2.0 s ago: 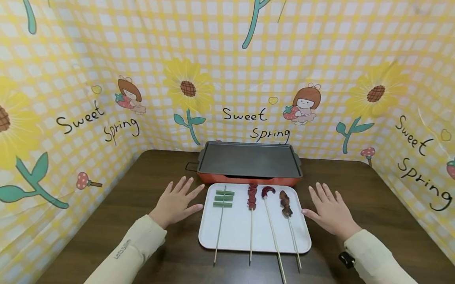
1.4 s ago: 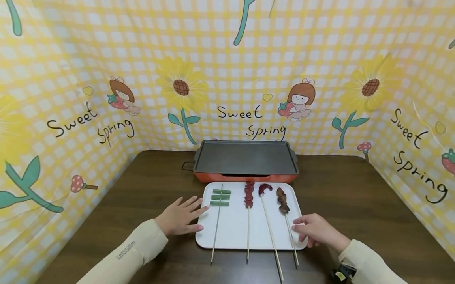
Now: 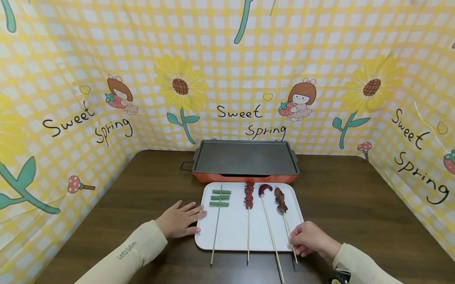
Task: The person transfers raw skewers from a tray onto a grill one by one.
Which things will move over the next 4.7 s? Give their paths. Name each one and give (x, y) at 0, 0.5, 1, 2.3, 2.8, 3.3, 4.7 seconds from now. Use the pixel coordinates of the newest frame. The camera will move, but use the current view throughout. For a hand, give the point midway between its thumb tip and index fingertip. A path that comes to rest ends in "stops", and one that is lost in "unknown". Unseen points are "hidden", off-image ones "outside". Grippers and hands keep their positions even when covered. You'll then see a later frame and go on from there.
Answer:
brown meat skewer: (281, 205) (279, 200) (279, 178) (282, 153) stops
right hand: (282, 242) (281, 243) (278, 219) (275, 177) (276, 179) (283, 199) (265, 267)

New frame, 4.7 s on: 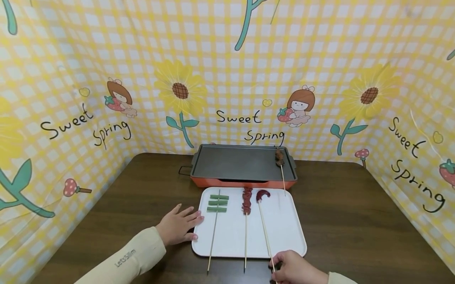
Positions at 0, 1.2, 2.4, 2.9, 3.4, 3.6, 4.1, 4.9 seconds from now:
curved dark red octopus skewer: (259, 201) (256, 169) (261, 147) (264, 152) (262, 155) stops
right hand: (263, 274) (262, 247) (252, 195) (252, 197) (250, 198) (250, 197) (253, 207) (244, 254)

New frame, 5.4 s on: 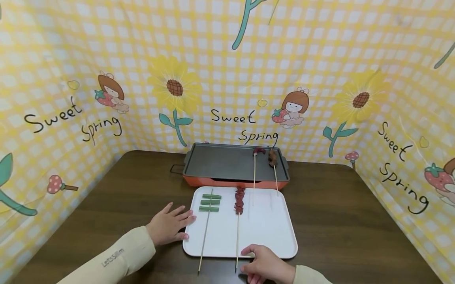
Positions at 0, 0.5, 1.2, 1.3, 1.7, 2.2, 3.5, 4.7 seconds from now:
red meat skewer: (239, 206) (238, 206) (239, 206) (239, 207) (239, 206) (238, 204) (235, 153) (235, 159)
right hand: (231, 262) (223, 259) (223, 259) (223, 259) (225, 260) (225, 262) (217, 196) (220, 189)

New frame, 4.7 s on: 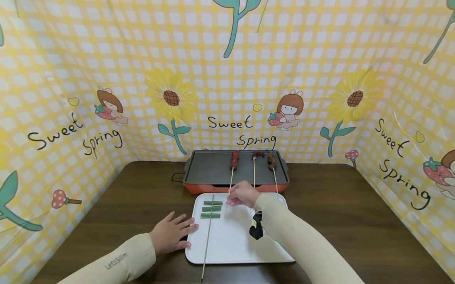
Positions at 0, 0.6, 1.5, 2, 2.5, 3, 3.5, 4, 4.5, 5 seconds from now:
green vegetable skewer: (210, 216) (210, 216) (210, 216) (210, 216) (211, 216) (210, 216) (212, 215) (211, 212) (206, 199) (211, 169)
right hand: (220, 194) (224, 193) (204, 231) (197, 273) (196, 280) (193, 273) (195, 263) (196, 266) (193, 255) (196, 215)

